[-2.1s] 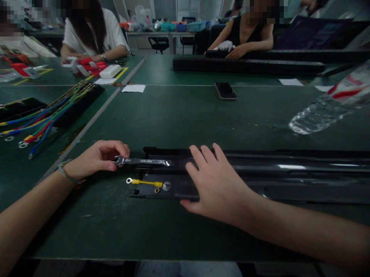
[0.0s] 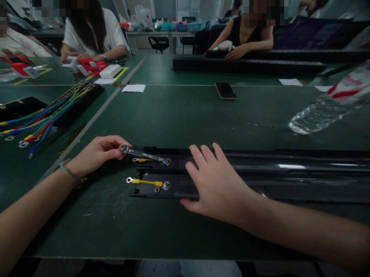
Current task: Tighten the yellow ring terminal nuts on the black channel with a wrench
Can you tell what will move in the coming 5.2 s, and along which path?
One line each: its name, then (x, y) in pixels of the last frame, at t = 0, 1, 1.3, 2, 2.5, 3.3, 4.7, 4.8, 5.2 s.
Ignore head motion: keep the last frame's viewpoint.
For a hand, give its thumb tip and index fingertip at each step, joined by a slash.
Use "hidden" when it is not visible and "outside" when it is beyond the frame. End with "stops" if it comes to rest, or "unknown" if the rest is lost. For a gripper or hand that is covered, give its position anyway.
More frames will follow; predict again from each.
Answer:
silver combination wrench: (146, 155) (143, 163) (144, 159) (147, 154) (144, 162) (145, 156) (144, 161) stops
left hand: (124, 152)/(128, 149) (116, 170)/(123, 162) (121, 161)/(124, 156) (126, 149)/(131, 145) (118, 167)/(123, 160) (123, 156)/(127, 150) (119, 165)/(124, 158) stops

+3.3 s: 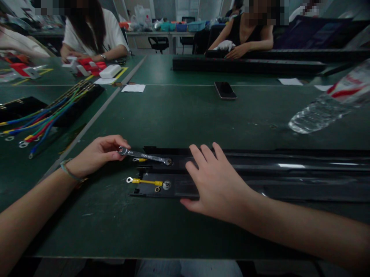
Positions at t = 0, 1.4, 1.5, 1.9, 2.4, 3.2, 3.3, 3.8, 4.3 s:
left hand: (123, 156)/(127, 150) (119, 164)/(124, 158) (119, 164)/(125, 158) (119, 164)/(124, 158) (119, 164)/(124, 158) (124, 156)/(126, 152) (125, 154)/(128, 150) (126, 151)/(129, 147) (117, 170)/(123, 162)

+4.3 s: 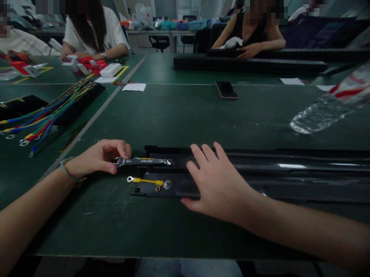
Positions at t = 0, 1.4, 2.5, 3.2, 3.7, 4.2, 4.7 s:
silver combination wrench: (145, 162) (148, 153) (146, 156) (148, 153) (145, 156) (144, 161) (146, 155)
left hand: (118, 169)/(124, 161) (126, 149)/(131, 144) (124, 157)/(127, 153) (127, 149)/(132, 146) (124, 157)/(127, 153) (120, 167)/(124, 159) (126, 155)/(127, 148)

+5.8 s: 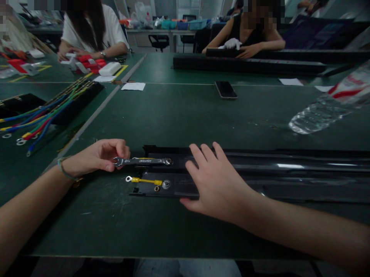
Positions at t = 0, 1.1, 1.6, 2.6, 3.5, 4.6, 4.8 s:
silver combination wrench: (143, 162) (147, 153) (146, 154) (144, 158) (145, 155) (144, 158) (145, 155)
left hand: (116, 168)/(120, 158) (125, 147)/(130, 143) (125, 150)/(129, 146) (121, 160)/(124, 153) (123, 155)/(126, 150) (121, 160)/(122, 157) (124, 154)/(126, 151)

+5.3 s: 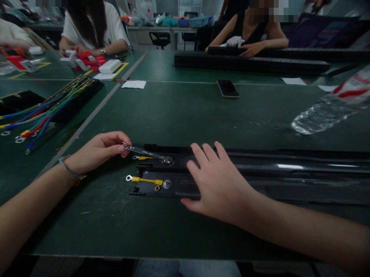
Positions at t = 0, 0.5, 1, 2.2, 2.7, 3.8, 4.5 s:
left hand: (127, 148)/(129, 146) (122, 151)/(124, 153) (118, 157)/(120, 162) (123, 150)/(123, 156) (123, 151)/(123, 157) (125, 152)/(123, 158) (126, 152)/(123, 160)

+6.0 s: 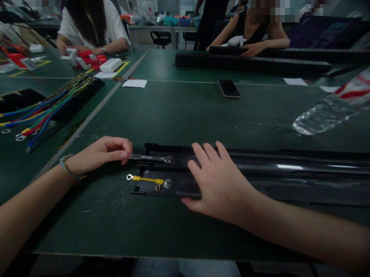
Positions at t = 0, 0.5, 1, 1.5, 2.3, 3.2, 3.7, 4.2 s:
silver combination wrench: (146, 158) (146, 158) (145, 157) (147, 155) (149, 152) (145, 160) (147, 153) (150, 151)
left hand: (129, 154)/(125, 160) (128, 155)/(126, 160) (127, 154)/(127, 158) (125, 149)/(130, 152) (126, 140)/(134, 140) (117, 162)/(115, 160) (124, 146)/(123, 147) (124, 140)/(130, 138)

